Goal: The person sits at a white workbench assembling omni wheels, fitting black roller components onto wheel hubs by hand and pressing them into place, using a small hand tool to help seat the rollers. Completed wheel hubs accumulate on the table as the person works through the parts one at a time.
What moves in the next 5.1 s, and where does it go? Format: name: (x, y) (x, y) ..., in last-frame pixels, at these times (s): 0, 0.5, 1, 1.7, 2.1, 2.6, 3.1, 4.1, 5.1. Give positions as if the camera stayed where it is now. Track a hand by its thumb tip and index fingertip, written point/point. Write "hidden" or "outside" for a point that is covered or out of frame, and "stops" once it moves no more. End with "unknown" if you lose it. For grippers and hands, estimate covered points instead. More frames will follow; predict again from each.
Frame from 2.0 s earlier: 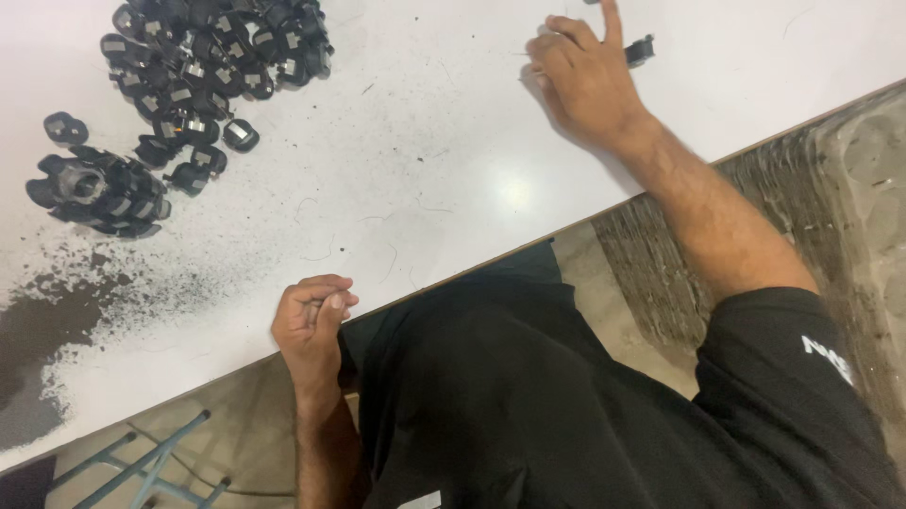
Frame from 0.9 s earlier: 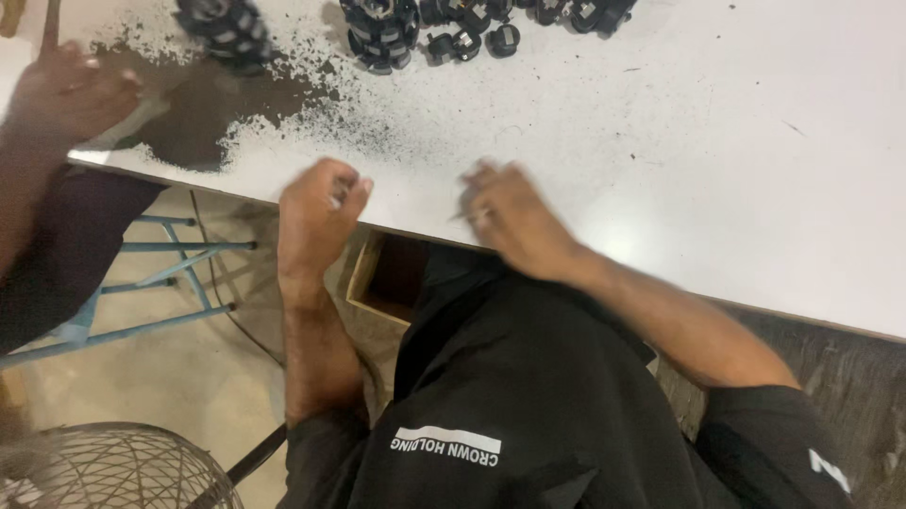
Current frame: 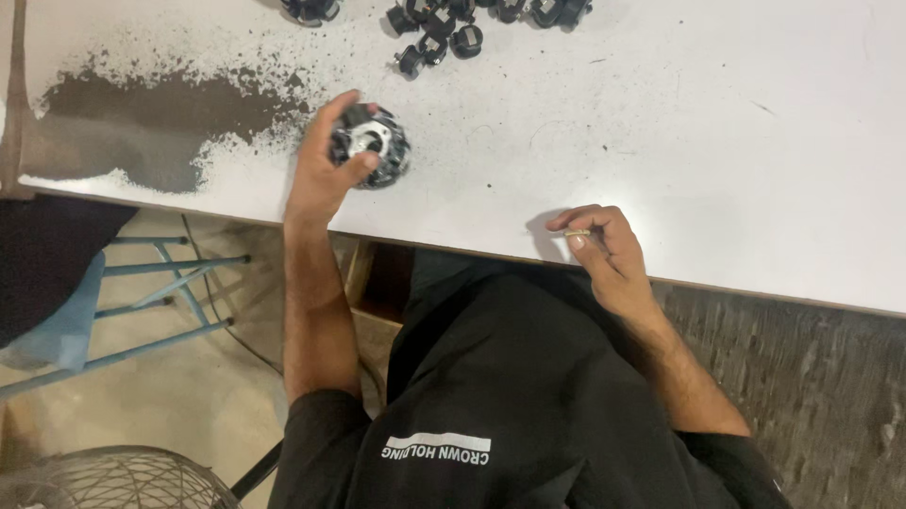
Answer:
small blade with taped handle: (575, 233) (594, 227) (596, 225) (514, 178) (643, 186) (581, 238) (576, 243) (576, 241) (581, 229)
black spoked wheel hub with metal centre: (368, 141) (491, 170) (503, 170) (466, 163) (533, 216) (545, 222) stops
black spoked wheel hub with metal centre: (375, 150) (495, 174) hidden hidden (434, 166) stops
black spoked wheel hub with metal centre: (381, 156) (498, 179) hidden hidden hidden hidden hidden hidden hidden
black spoked wheel hub with metal centre: (310, 10) (310, 10) (322, 75) (336, 146) stops
left hand: (377, 151)/(348, 84) (501, 207)/(482, 108) unknown
right hand: (578, 239)/(576, 228) (595, 233)/(601, 223) (595, 229)/(598, 218) (519, 186)/(520, 181) (633, 200)/(653, 190) (577, 244)/(595, 230) (568, 240)/(578, 229) (570, 239)/(575, 226) (573, 228)/(584, 219)

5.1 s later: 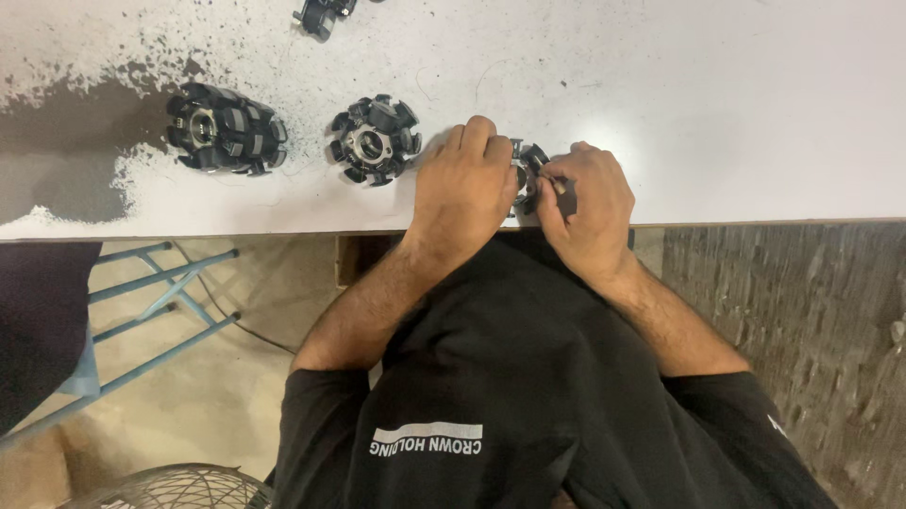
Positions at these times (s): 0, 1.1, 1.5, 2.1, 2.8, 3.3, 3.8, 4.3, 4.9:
small blade with taped handle: (552, 181) (542, 194) (540, 196) (544, 191) (596, 174) (536, 194) (534, 195) (527, 198) (540, 189)
black spoked wheel hub with metal centre: (511, 178) (517, 188) (518, 188) (530, 183) (676, 74) stops
black spoked wheel hub with metal centre: (372, 141) (372, 141) (372, 141) (372, 141) (494, 187) stops
left hand: (512, 175)/(501, 159) (502, 185)/(500, 172) (503, 192)/(502, 180) (510, 193)/(508, 177) (520, 222)/(500, 117) (500, 185)/(494, 169) (506, 185)/(496, 178) (501, 185)/(493, 181) (485, 168)/(483, 154)
right hand: (543, 180)/(552, 169) (538, 195)/(544, 187) (535, 197)/(540, 190) (545, 194)/(545, 183) (592, 182)/(611, 170) (529, 197)/(535, 184) (528, 196)/(532, 185) (526, 198)/(525, 187) (533, 188)/(537, 176)

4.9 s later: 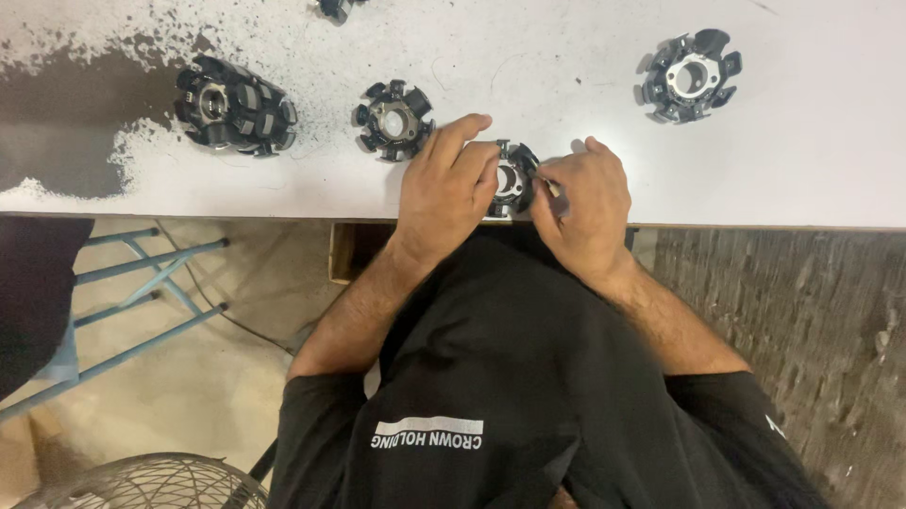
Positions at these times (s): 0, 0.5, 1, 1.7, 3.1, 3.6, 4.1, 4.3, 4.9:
small blade with taped handle: (548, 185) (538, 190) (535, 191) (532, 192) (545, 164) (537, 189) stops
black spoked wheel hub with metal centre: (505, 180) (510, 183) (511, 185) (515, 183) (685, 118) stops
black spoked wheel hub with metal centre: (392, 122) (392, 122) (392, 122) (392, 122) (496, 174) (504, 175) stops
left hand: (494, 162)/(493, 147) (498, 170)/(497, 157) (498, 173)/(495, 164) (493, 184)/(493, 165) (456, 201)/(445, 187) (506, 181)/(496, 162) stops
right hand: (540, 185)/(546, 172) (530, 192)/(535, 181) (528, 193)/(533, 183) (525, 191)/(529, 182) (537, 165)/(545, 151) (533, 188)/(538, 177) stops

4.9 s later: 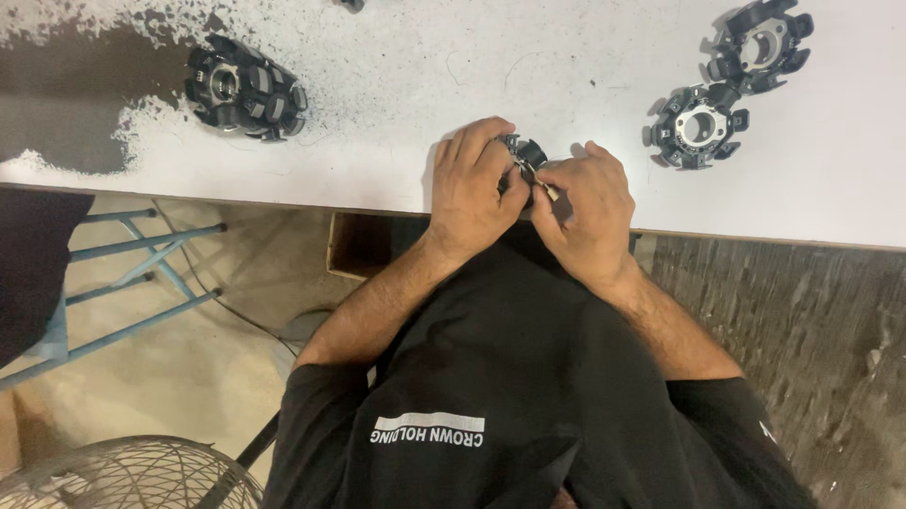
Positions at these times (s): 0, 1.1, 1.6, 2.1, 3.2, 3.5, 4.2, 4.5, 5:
small blade with taped handle: (545, 187) (551, 173) (548, 169) (545, 170) (540, 199) (543, 198) (671, 115) (740, 90) (601, 153)
black spoked wheel hub with metal centre: (514, 173) (509, 171) (505, 177) (504, 176) (519, 186) (524, 186) (648, 125) (722, 99) (722, 99)
black spoked wheel hub with metal centre: (226, 82) (226, 82) (226, 82) (226, 82) (226, 82) (226, 82) (226, 82) (234, 82) (351, 116)
black spoked wheel hub with metal centre: (252, 93) (252, 93) (252, 93) (252, 93) (252, 93) (252, 93) (252, 93) (262, 92) (361, 117)
black spoked wheel hub with metal centre: (279, 105) (279, 105) (279, 105) (279, 105) (279, 105) (279, 105) (279, 105) (284, 102) (372, 122)
left hand: (514, 173)/(508, 161) (506, 171)/(494, 147) (498, 171)/(494, 149) (490, 177)/(498, 165) (502, 185)/(503, 173) (508, 184)/(509, 169) (299, 103)/outside (271, 133)/(223, 4) (381, 158)/(334, 32)
right hand: (539, 188)/(545, 174) (543, 170)/(552, 161) (538, 170)/(547, 160) (536, 172)/(543, 162) (531, 198)/(539, 189) (533, 194)/(539, 187) (673, 124)/(680, 116) (729, 112)/(738, 101) (599, 163)/(617, 153)

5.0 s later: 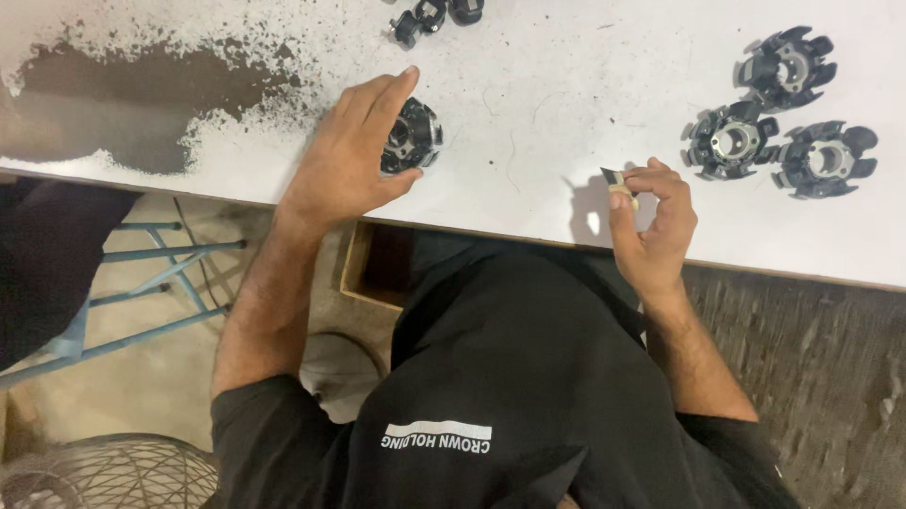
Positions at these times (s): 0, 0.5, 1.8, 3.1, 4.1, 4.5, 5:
small blade with taped handle: (617, 185) (621, 200) (566, 216) (576, 198) (567, 215) (562, 222) (642, 165)
black spoked wheel hub with metal centre: (396, 136) (535, 194) (537, 197) (532, 197) (540, 206) (543, 211) (606, 157)
left hand: (414, 178)/(389, 64) (558, 230)/(537, 172) (539, 202)/(530, 198) (530, 191)/(526, 175) (530, 197)/(531, 184) (527, 206)/(525, 198) (496, 186)/(471, 141)
right hand: (615, 194)/(632, 185) (618, 208)/(634, 196) (559, 217)/(567, 206) (569, 199)/(578, 190) (558, 217)/(566, 206) (554, 221)/(561, 212) (624, 165)/(629, 156)

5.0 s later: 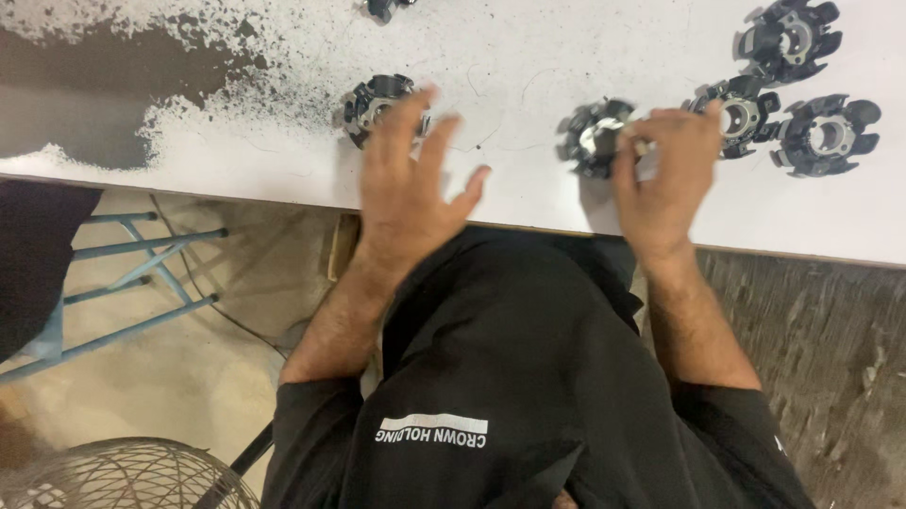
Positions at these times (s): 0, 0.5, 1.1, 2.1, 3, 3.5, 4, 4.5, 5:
small blade with taped handle: (636, 144) (624, 168) (548, 201) (550, 206) (556, 179) (555, 184) (545, 193) (542, 198) (611, 166)
black spoked wheel hub with metal centre: (599, 137) (688, 39) stops
black spoked wheel hub with metal centre: (382, 113) (508, 186) (512, 186) (517, 185) (512, 182) (513, 183) (521, 187) (525, 189) (582, 154)
left hand: (484, 170)/(456, 124) (519, 223)/(528, 116) (513, 189)/(507, 175) (518, 185)/(513, 174) (507, 172)/(505, 152) (512, 182)/(521, 162) (499, 180)/(501, 167) (501, 186)/(506, 171) (480, 162)/(442, 124)
right hand: (617, 144)/(623, 136) (618, 176)/(639, 169) (541, 204)/(550, 192) (542, 202)/(546, 192) (548, 180)/(557, 172) (545, 186)/(551, 174) (537, 194)/(543, 185) (535, 198)/(541, 192) (596, 164)/(600, 152)

